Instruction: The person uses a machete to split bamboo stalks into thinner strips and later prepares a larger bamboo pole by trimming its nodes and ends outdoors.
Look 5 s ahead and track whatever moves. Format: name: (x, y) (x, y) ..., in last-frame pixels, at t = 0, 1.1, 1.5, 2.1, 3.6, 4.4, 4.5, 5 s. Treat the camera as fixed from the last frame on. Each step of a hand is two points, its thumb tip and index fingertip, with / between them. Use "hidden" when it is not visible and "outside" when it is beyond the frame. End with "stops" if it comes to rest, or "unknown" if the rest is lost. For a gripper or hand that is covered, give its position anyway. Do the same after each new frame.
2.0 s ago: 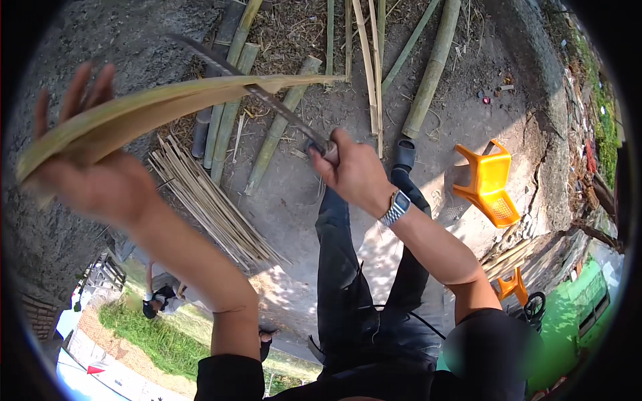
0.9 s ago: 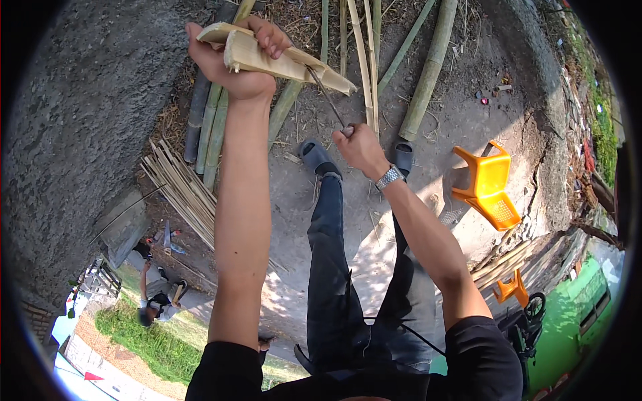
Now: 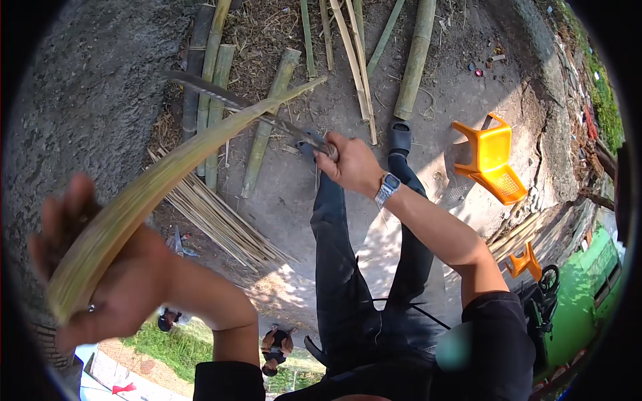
machete: (266, 116) (343, 70) (345, 90) (322, 91) (327, 127) (314, 148) (304, 154) (284, 142)
split bamboo slat: (191, 155) (298, 16) (255, 59) (251, 62) (281, 146) (229, 138) (228, 139) (231, 154)
left hand: (218, 201)/(151, 116) (153, 144)/(174, 79) (182, 17)/(247, 6) (178, 40)/(220, 59) (215, 204)/(222, 166) (166, 139)/(222, 123) (164, 148)/(216, 126) (147, 224)/(189, 152)
right hand: (340, 153)/(354, 150) (356, 91)/(366, 102) (353, 102)/(369, 109) (332, 107)/(346, 119) (351, 143)/(365, 146) (343, 157)/(363, 169) (336, 167)/(355, 180) (311, 169)/(330, 181)

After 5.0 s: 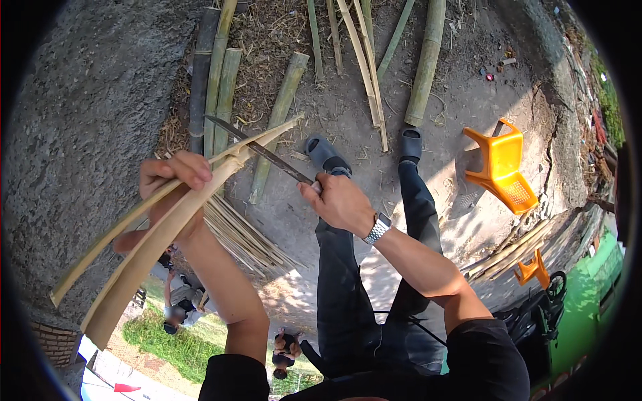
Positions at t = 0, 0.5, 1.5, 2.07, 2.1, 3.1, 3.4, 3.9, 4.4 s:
machete: (269, 155) (233, 146) (289, 135) (274, 147) (275, 147) (284, 108) (252, 131) (338, 103) (336, 119)
split bamboo slat: (206, 180) (200, 170) (191, 151) (194, 163) (195, 161) (223, 147) (177, 153) (256, 110) (239, 145)
right hand: (299, 184)/(320, 195) (304, 171)/(324, 164) (330, 150)/(352, 158) (298, 183)/(316, 198) (301, 178)/(319, 192) (310, 145)/(331, 153) (314, 163)/(332, 160) (355, 116)/(369, 126) (362, 123)/(383, 130)

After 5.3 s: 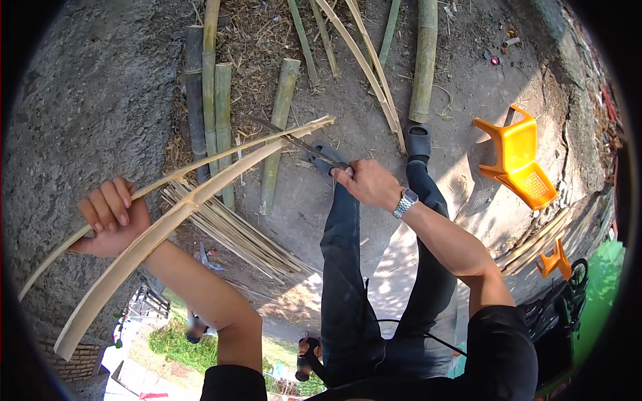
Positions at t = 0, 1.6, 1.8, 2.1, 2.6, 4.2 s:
machete: (304, 145) (316, 150) (335, 122) (347, 94) (348, 141) (355, 171)
split bamboo slat: (191, 185) hidden (264, 78) (304, 41) (274, 96) hidden
right hand: (338, 166)/(361, 177) (351, 167)/(373, 165) (363, 142)/(377, 144) (360, 105)/(371, 107) (377, 146)/(391, 141) (356, 187)/(371, 164)

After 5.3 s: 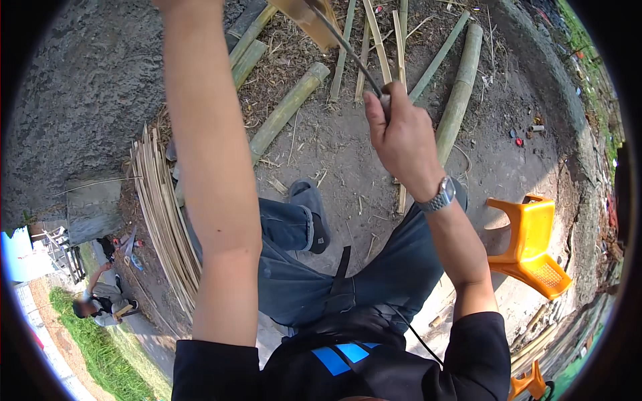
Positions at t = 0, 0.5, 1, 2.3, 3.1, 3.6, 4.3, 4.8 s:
machete: (349, 50) (390, 127) (400, 136) (526, 182) (458, 101) (423, 87) (418, 142) (483, 287)
split bamboo slat: hidden (385, 53) (390, 16) stops
thick green bamboo pole: (459, 98) (459, 98) (459, 98) (458, 100) (425, 106) (404, 50) (105, 56) (53, 82)
right hand: (377, 100)/(396, 109) (397, 138)/(404, 148) (412, 154)/(417, 169) (504, 179)/(501, 186) (488, 106)/(451, 94) (392, 89)/(407, 68) (404, 210)/(422, 214) (464, 348)/(480, 345)

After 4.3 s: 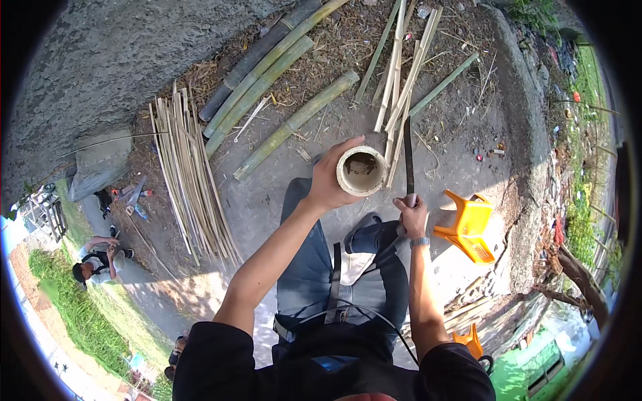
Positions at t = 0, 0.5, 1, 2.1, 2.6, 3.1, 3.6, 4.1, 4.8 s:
machete: (409, 165) (429, 240) (403, 232) (517, 56) (578, 54) (496, 165) (479, 81) (461, 100) (413, 82)
thick green bamboo pole: (361, 170) (266, 141) (189, 98) (404, 38) (391, 157) (247, 105) (363, 96) (407, 115) (402, 98)
left hand: (372, 185)/(361, 140) (273, 158)/(241, 137) (97, 144)/(103, 147) (176, 184)/(196, 163) (327, 84)/(353, 67) (270, 80)/(245, 91) (372, 128)/(339, 111) (399, 117)/(377, 98) (412, 111)/(390, 83)
right hand: (397, 198)/(404, 200) (420, 268)/(427, 269) (397, 265)/(405, 266) (523, 35)/(501, 9) (556, 143)/(552, 128) (505, 195)/(511, 202) (499, 166)/(503, 179) (487, 178)/(494, 192) (442, 154)/(455, 163)

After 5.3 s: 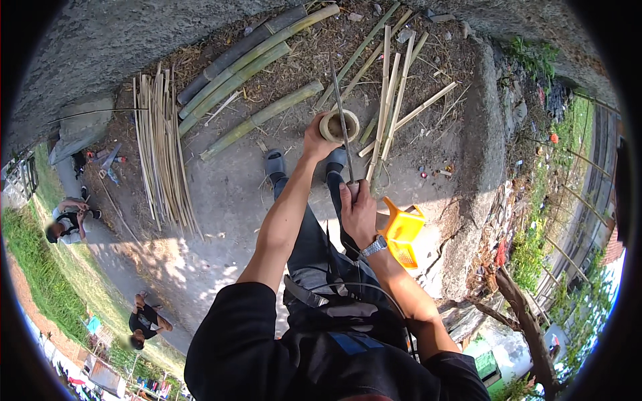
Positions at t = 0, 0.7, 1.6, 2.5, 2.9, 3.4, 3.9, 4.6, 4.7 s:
machete: (343, 125) (343, 130) (339, 145) (333, 160) (324, 152) (316, 165) (315, 181) (300, 154) (292, 159)
thick green bamboo pole: (338, 126) (339, 135) (330, 147) (322, 142) (317, 145) (309, 145) (298, 138) (297, 142) (293, 148)
left hand: (346, 138)/(333, 112) (342, 146)/(333, 117) (308, 197)/(314, 190) (305, 194)/(315, 202) (288, 191)/(297, 202) (281, 190)/(291, 200) (288, 193)/(290, 203) (274, 203)/(268, 204) (267, 211)/(265, 215)
right hand: (343, 183)/(355, 190) (331, 192)/(342, 193) (312, 203)/(321, 202) (344, 143)/(342, 141) (333, 144)/(327, 142) (319, 131)/(330, 102) (303, 135)/(315, 138) outside (349, 9)/(356, 12)

